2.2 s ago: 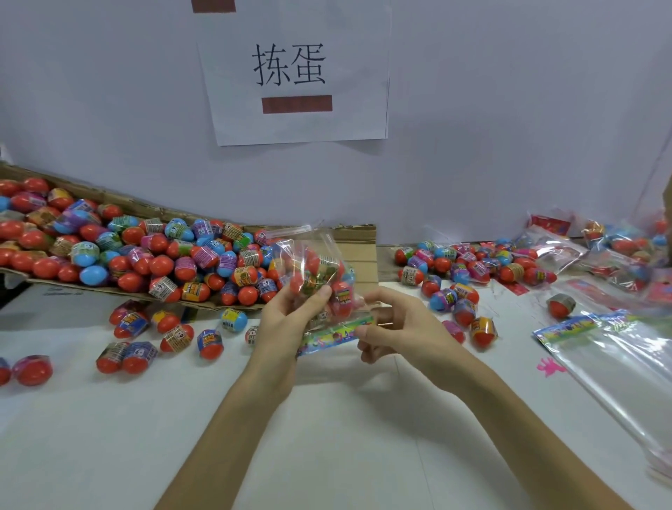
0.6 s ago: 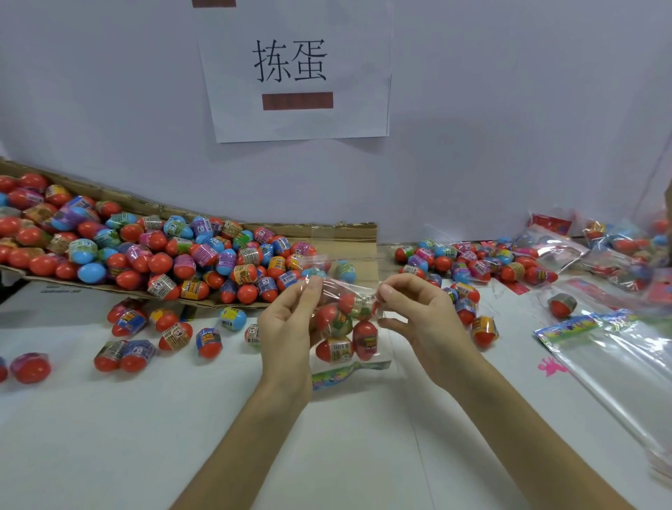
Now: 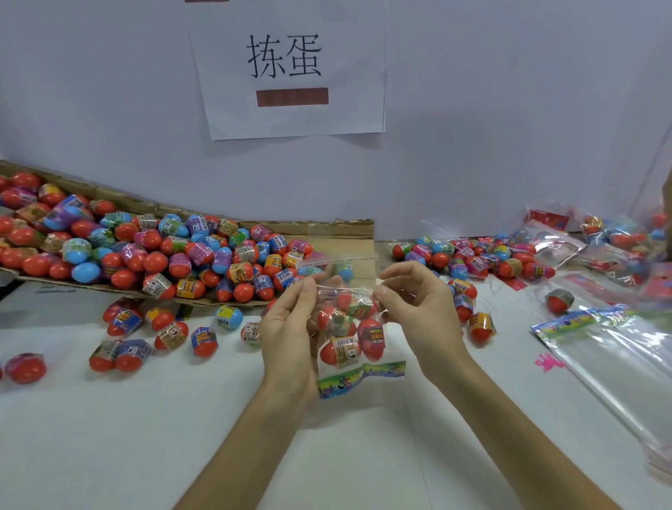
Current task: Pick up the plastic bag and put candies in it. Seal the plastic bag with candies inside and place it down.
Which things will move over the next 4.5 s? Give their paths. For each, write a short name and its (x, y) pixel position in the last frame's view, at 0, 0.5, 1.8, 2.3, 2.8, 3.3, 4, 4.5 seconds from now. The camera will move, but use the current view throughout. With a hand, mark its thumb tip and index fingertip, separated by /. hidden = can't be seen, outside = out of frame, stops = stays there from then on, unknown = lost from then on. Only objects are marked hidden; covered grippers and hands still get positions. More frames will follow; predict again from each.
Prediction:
clear plastic bag filled with candy eggs: (351, 333) (357, 344) (373, 361) (373, 361) (377, 368) (374, 364) (379, 367) (361, 348)
left hand: (313, 281)/(328, 274) (335, 286)/(352, 280) (361, 309)/(374, 284) (358, 309)/(373, 286) (365, 311)/(382, 289) (361, 307)/(379, 288) (367, 308)/(385, 282) (339, 292)/(345, 277)
right hand: (378, 287)/(380, 278) (374, 282)/(371, 276) (371, 287)/(368, 289) (369, 288)/(372, 283) (369, 292)/(366, 292) (368, 296)/(364, 289) (376, 288)/(378, 290) (432, 261)/(426, 266)

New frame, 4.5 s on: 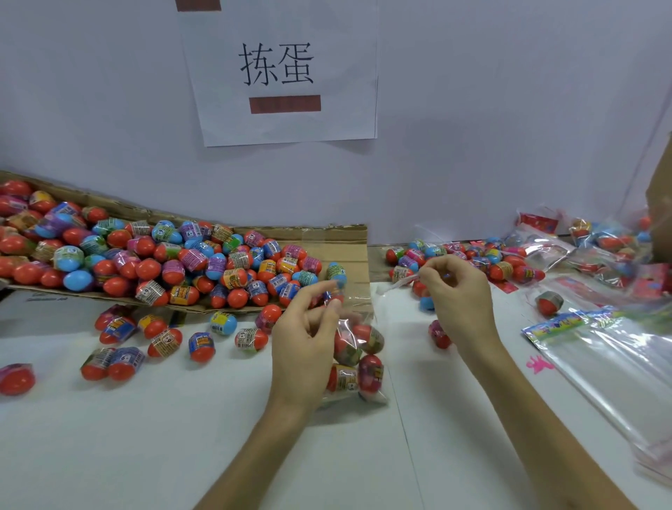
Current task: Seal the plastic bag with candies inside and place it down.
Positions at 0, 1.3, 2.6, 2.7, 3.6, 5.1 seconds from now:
clear plastic bag filled with candy eggs: (355, 352) (332, 334) (355, 335) (356, 334) (343, 324) (358, 336)
left hand: (333, 297)/(338, 282) (299, 286)/(311, 282) (364, 336)/(358, 310) (366, 334)/(360, 310) (327, 289)/(338, 278) (335, 307)/(356, 294)
right hand: (424, 265)/(419, 270) (443, 253)/(423, 251) (360, 305)/(364, 296) (362, 305)/(367, 292) (367, 287)/(366, 298) (372, 294)/(364, 287)

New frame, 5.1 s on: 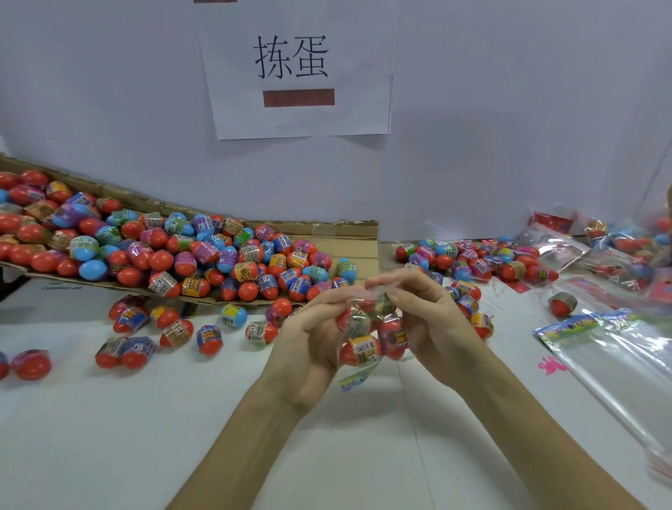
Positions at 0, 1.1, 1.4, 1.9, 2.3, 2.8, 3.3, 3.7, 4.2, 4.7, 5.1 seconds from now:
clear plastic bag filled with candy eggs: (370, 332) (388, 353) (383, 347) (372, 316) (375, 320) (372, 315) (369, 312) (363, 314) (366, 321) (358, 323) (355, 322)
left hand: (347, 303)/(368, 290) (349, 323)/(341, 339) (344, 316)/(337, 337) (336, 321)/(356, 337) (371, 294)/(358, 274) (357, 293)/(355, 288) (350, 290)/(357, 283) (342, 292)/(348, 283) (368, 302)/(359, 281) (369, 311)/(365, 277) (368, 312)/(369, 286)
right hand: (385, 290)/(376, 283) (394, 300)/(411, 306) (404, 298)/(409, 309) (375, 287)/(364, 290) (383, 290)/(387, 280) (385, 287)/(381, 286) (396, 274)/(393, 277) (401, 264)/(404, 261) (372, 292)/(374, 290) (370, 298)/(372, 295) (370, 303)/(372, 303)

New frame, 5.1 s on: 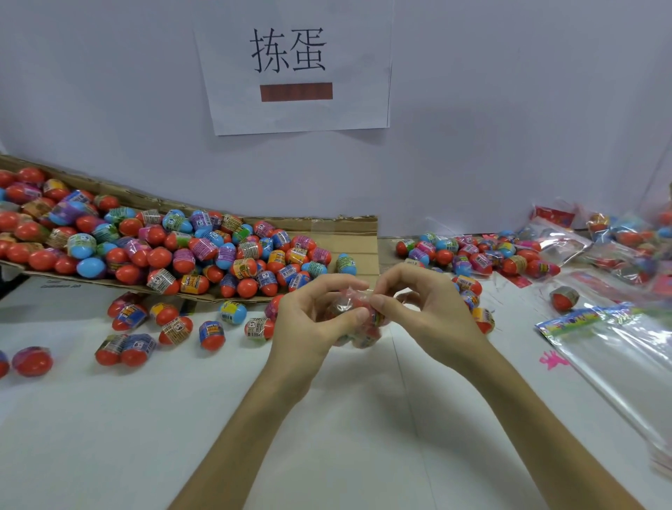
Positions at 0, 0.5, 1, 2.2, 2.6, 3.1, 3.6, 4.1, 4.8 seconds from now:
clear plastic bag filled with candy eggs: (355, 318) (354, 316) (352, 315) (367, 289) (370, 291) (366, 294) (370, 299) (364, 295) (362, 302)
left hand: (367, 308)/(368, 281) (342, 281)/(348, 277) (329, 277)/(333, 272) (338, 284)/(340, 287) (338, 284)/(346, 283) (333, 280)/(330, 264) (345, 292)/(345, 270) (334, 292)/(330, 268) (372, 297)/(353, 286)
right hand: (370, 298)/(372, 298) (373, 293)/(369, 292) (372, 285)/(372, 290) (398, 263)/(394, 269) (400, 260)/(388, 268) (388, 269)/(377, 272) (381, 276)/(378, 280) (389, 272)/(372, 275) (378, 279)/(377, 288)

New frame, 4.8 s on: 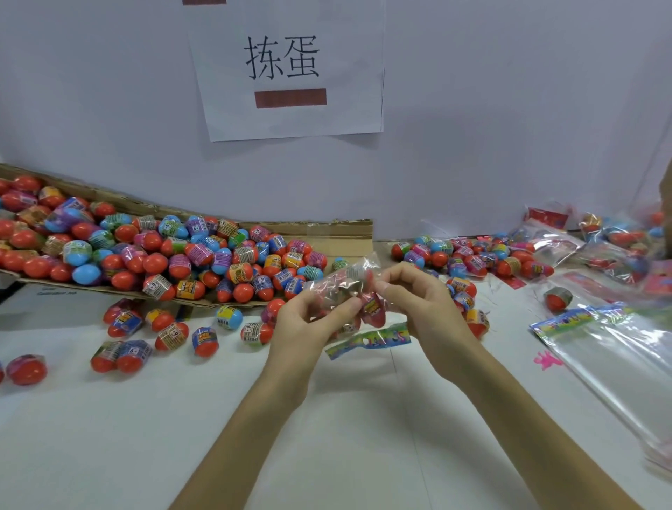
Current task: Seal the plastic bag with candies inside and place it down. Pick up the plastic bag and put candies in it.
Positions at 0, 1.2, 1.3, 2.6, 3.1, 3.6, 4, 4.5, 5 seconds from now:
clear plastic bag filled with candy eggs: (357, 305) (374, 317) (382, 315) hidden hidden hidden hidden hidden hidden
clear plastic bag with colorful header: (611, 368) (611, 368) (611, 368) (611, 368) (570, 328) (430, 309) (372, 299) (326, 298) (316, 297)
left hand: (366, 300)/(348, 289) (358, 289)/(374, 286) (362, 289)/(374, 282) (328, 301)/(342, 291) (330, 306)/(344, 297) (396, 339)/(376, 296) (368, 310)/(381, 312) (329, 289)/(339, 299) (347, 301)/(366, 300)
right hand: (372, 282)/(372, 291) (393, 271)/(376, 277) (395, 272)/(380, 279) (557, 307)/(558, 286) (557, 277)/(569, 270) (436, 258)/(444, 255) (409, 250)/(407, 242) (364, 296)/(367, 317) (354, 295)/(351, 318)

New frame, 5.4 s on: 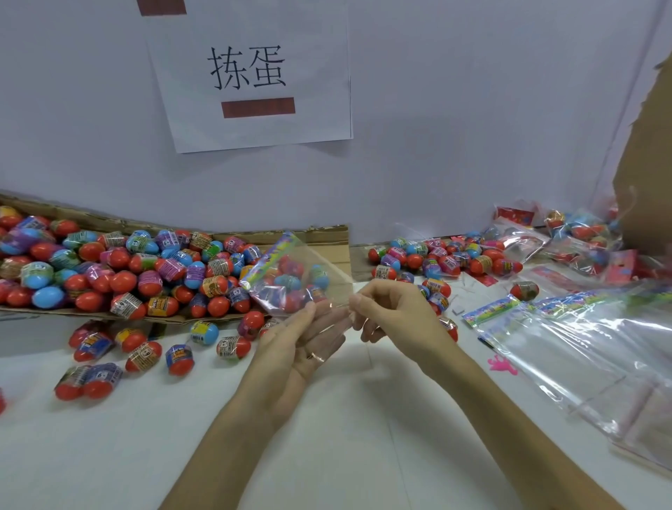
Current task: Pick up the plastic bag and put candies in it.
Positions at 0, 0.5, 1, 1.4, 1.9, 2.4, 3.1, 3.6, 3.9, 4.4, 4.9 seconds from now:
clear plastic bag with colorful header: (299, 292) (366, 265) (307, 304) (302, 304) (292, 301) (279, 299) (290, 304) (318, 311) (328, 314) (302, 307) (305, 311)
red candy egg with purple wrapper: hidden hidden hidden hidden (407, 326) (320, 331) (314, 314) (337, 301) (338, 293) (311, 299) (308, 299)
left hand: (312, 308)/(331, 306) (313, 296)/(321, 291) (301, 306)/(320, 292) (299, 304)/(314, 291) (289, 303)/(297, 292) (278, 302)/(291, 288) (300, 299)/(317, 289) (343, 325)/(345, 295) (355, 343)/(353, 303) (322, 329)/(312, 293) (317, 319)/(304, 296)
right hand: (351, 296)/(349, 309) (351, 307)/(356, 305) (329, 317)/(337, 272) (367, 280)/(368, 280) (396, 319)/(390, 312) (322, 338)/(312, 328) (331, 322)/(324, 302) (346, 309)/(341, 286) (351, 301)/(358, 289) (343, 320)/(341, 290) (426, 328)/(426, 329)

